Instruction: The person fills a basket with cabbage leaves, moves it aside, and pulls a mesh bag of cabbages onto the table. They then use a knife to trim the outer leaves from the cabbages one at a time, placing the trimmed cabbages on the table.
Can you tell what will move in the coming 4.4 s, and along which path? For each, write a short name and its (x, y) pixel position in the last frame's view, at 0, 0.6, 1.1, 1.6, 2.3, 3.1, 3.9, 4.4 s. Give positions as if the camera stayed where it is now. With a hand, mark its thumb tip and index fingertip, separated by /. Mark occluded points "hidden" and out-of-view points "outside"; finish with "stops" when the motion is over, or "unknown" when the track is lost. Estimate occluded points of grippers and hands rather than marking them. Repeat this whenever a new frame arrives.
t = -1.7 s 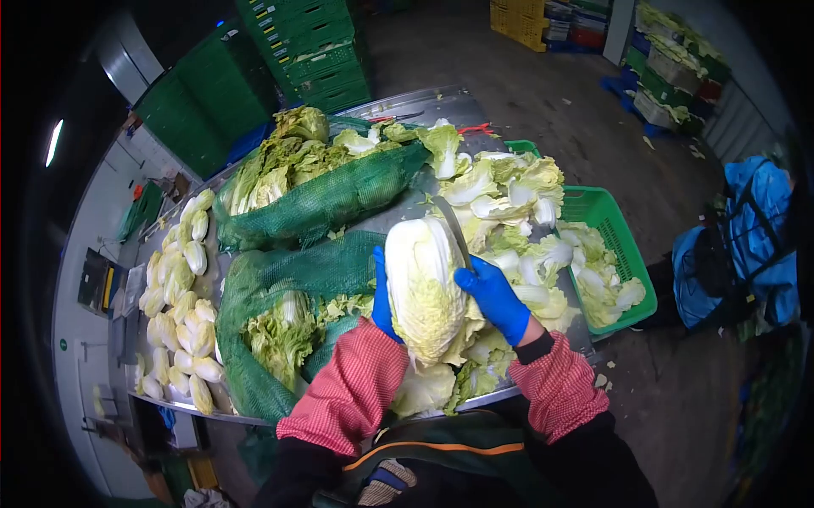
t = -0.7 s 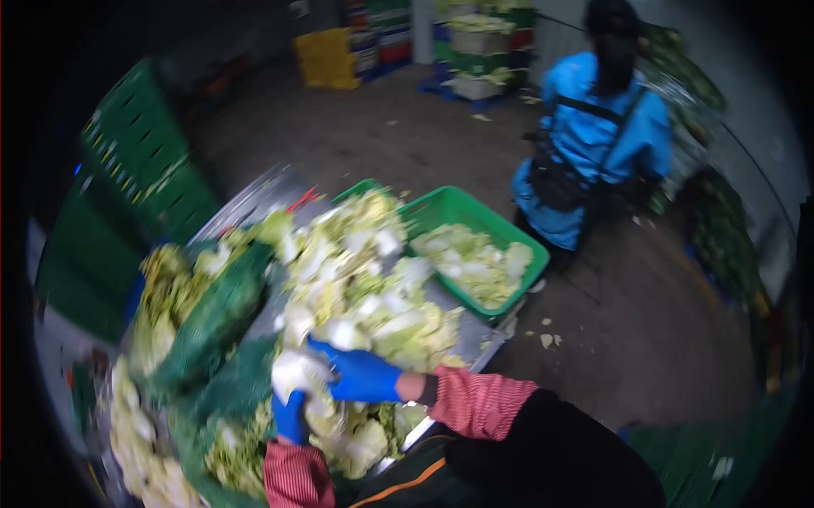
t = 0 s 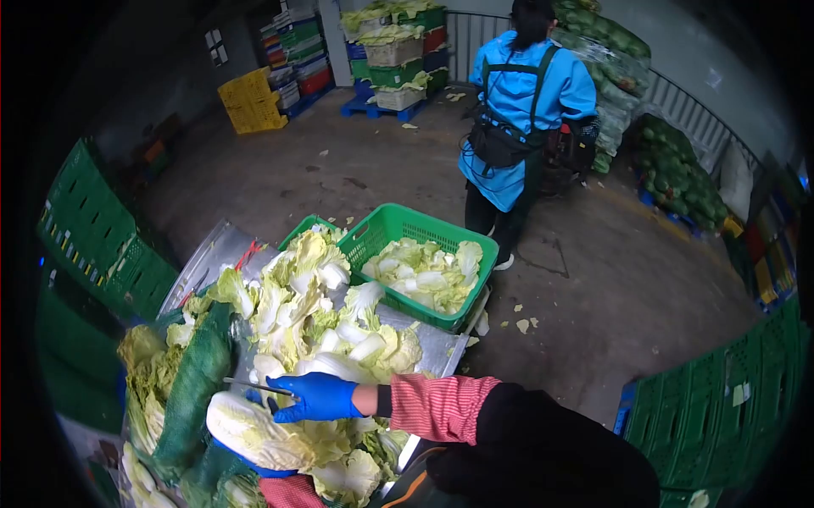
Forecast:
curved knife: (261, 386) (276, 381) (277, 386) (283, 385) (262, 396) hidden (283, 388) (271, 393)
napa cabbage: (258, 432) (292, 429) (296, 439) (299, 440) (292, 436) (279, 425) (288, 425) (297, 424)
left hand: (233, 429)/(237, 400) (256, 429)/(274, 408) (267, 442)/(278, 421) (275, 445)/(273, 417) (261, 436)/(270, 418) (242, 432)/(263, 406) (235, 435)/(259, 402) (275, 425)/(266, 407)
right hand: (283, 420)/(272, 381) (290, 415)/(286, 382) (299, 416)/(284, 399) (303, 418)/(287, 398) (284, 428)/(274, 399) (295, 428)/(272, 389) (307, 416)/(293, 393) (307, 421)/(278, 388)

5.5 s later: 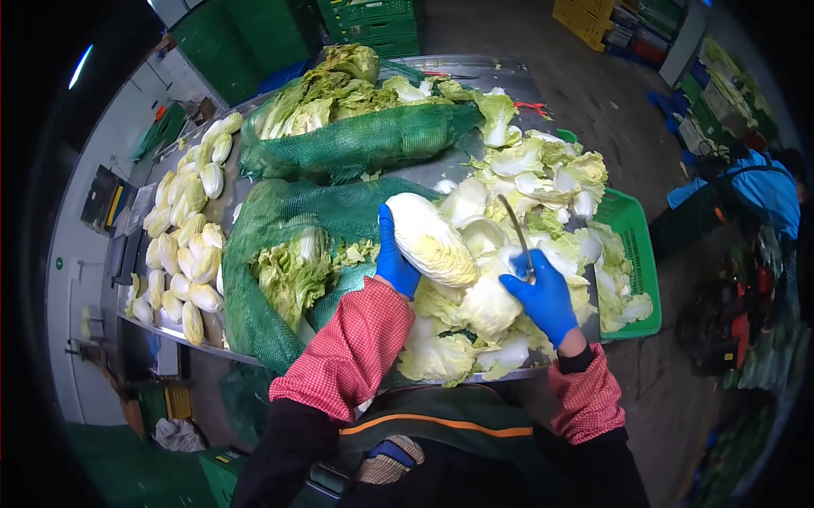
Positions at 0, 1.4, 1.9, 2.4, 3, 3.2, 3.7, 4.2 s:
curved knife: (520, 236) (381, 234) (445, 253) (441, 310) hidden hidden hidden (572, 278)
napa cabbage: (430, 239) (224, 268) stops
green mesh bag of cabbages: (305, 229) (305, 229) (357, 210) (403, 220) (403, 220) (403, 220) (403, 220) (406, 248)
bunch of loose cabbage leaves: (490, 305) (490, 305) (490, 305) (504, 289) (504, 282) (546, 277) (624, 277) (624, 277)
left hand: (383, 208)/(421, 205) (196, 212)/(215, 210) (322, 230)/(318, 213) (370, 251)/(366, 234) (487, 287)/(469, 244) (557, 283)/(545, 233) (617, 249)/(616, 238) (364, 240)/(354, 231)
right hand: (498, 285)/(512, 263) (371, 257)/(372, 251) (442, 282)/(439, 283) (448, 346)/(456, 308) (494, 346)/(498, 333) (533, 336)/(539, 333) (635, 298)/(646, 293) (574, 298)/(573, 295)

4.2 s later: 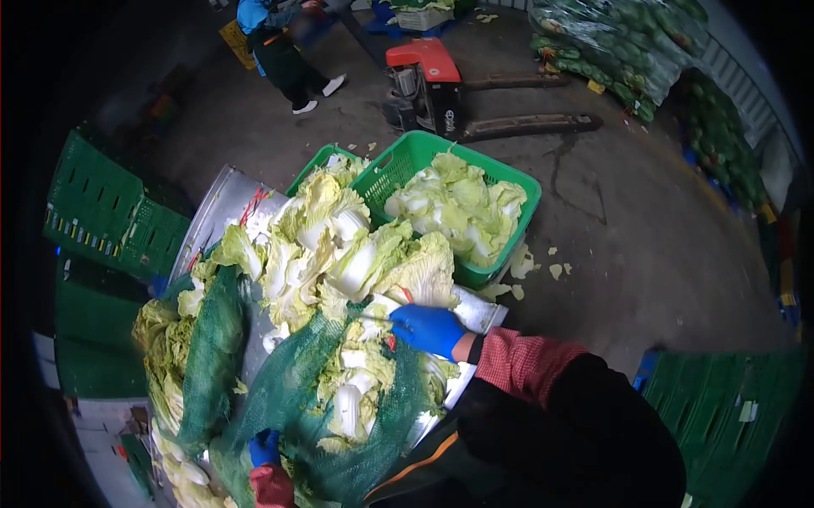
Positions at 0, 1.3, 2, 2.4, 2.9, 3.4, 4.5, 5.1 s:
curved knife: (379, 319) (406, 363) (393, 370) (395, 369) (398, 367) (373, 347) hidden (325, 350)
napa cabbage: hidden (260, 499) (277, 463) (284, 468) (304, 475) (320, 392) (321, 378) (310, 396)
green mesh bag of cabbages: (299, 406) (273, 477) (286, 429) (272, 430) (276, 432) (255, 452) stops
left hand: (274, 433)/(266, 432) (292, 482)/(290, 481) (258, 443)/(246, 437) (292, 457)/(272, 441) (315, 474)/(300, 453) (345, 387)/(308, 361) (349, 397)/(308, 370) (328, 390)/(309, 390)
right hand: (397, 330)/(399, 322) (416, 372)/(404, 361) (413, 377)/(413, 366) (412, 376)/(412, 366) (413, 374)/(411, 363) (367, 355)/(362, 337) (369, 348)/(369, 346) (339, 381)/(349, 365)

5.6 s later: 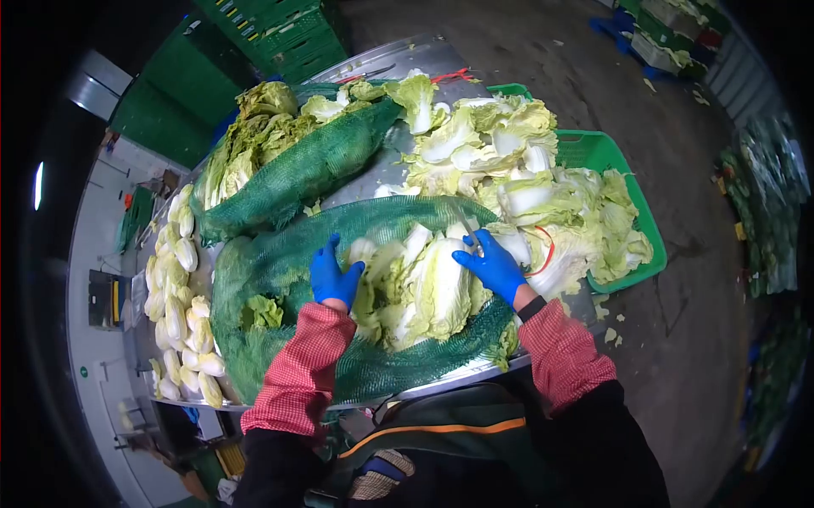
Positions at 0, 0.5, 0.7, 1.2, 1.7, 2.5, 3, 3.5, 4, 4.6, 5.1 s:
curved knife: (472, 234) (472, 239) (469, 237) (484, 271) (457, 271) (397, 269) (432, 251) (420, 282) (445, 244) (414, 258) (454, 249)
napa cabbage: (439, 287) (433, 279) (426, 284) (446, 288) (408, 279) (386, 296) (357, 301) (392, 310) (393, 315) (400, 301) (398, 301)
left hand: (369, 259)/(347, 241) (428, 266)/(426, 251) (404, 269)/(406, 260) (414, 277)/(396, 243) (390, 259)/(409, 259) (391, 302)/(363, 266) (335, 268)/(385, 252) (365, 290)/(391, 277) (360, 288)/(398, 274) (381, 285)/(391, 266) (360, 278)/(397, 266)
right hand: (456, 255)/(468, 239) (458, 261)/(470, 255) (456, 271)/(470, 262) (474, 297)/(480, 283) (489, 301)/(499, 277) (418, 304)/(412, 257) (424, 296)/(435, 249) (412, 304)/(414, 258) (445, 281)/(445, 243) (420, 304)/(422, 260) (446, 286)/(460, 245)

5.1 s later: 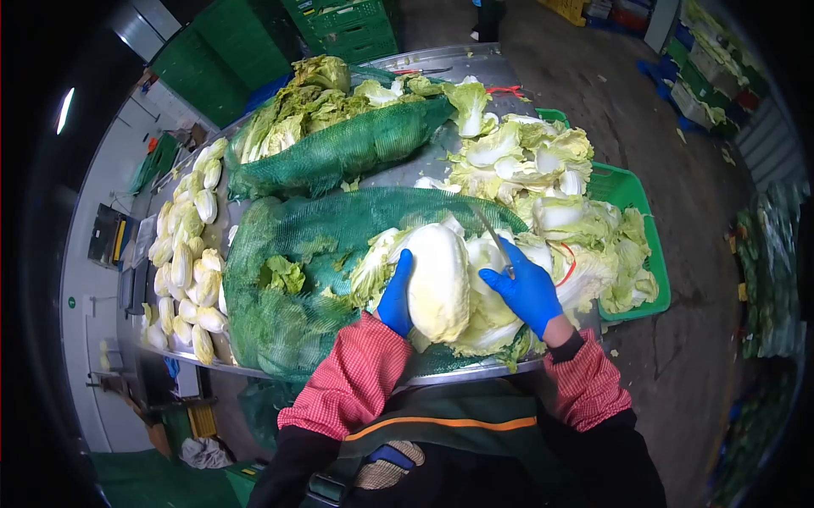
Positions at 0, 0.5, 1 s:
curved knife: (496, 244) (488, 252) (522, 248)
napa cabbage: (436, 282) (464, 274) (487, 283)
left hand: (406, 252)/(440, 249) (453, 258)/(458, 245) (470, 258)/(474, 248)
right hand: (485, 275)/(501, 242) (484, 282)/(496, 243) (520, 281)/(517, 243)

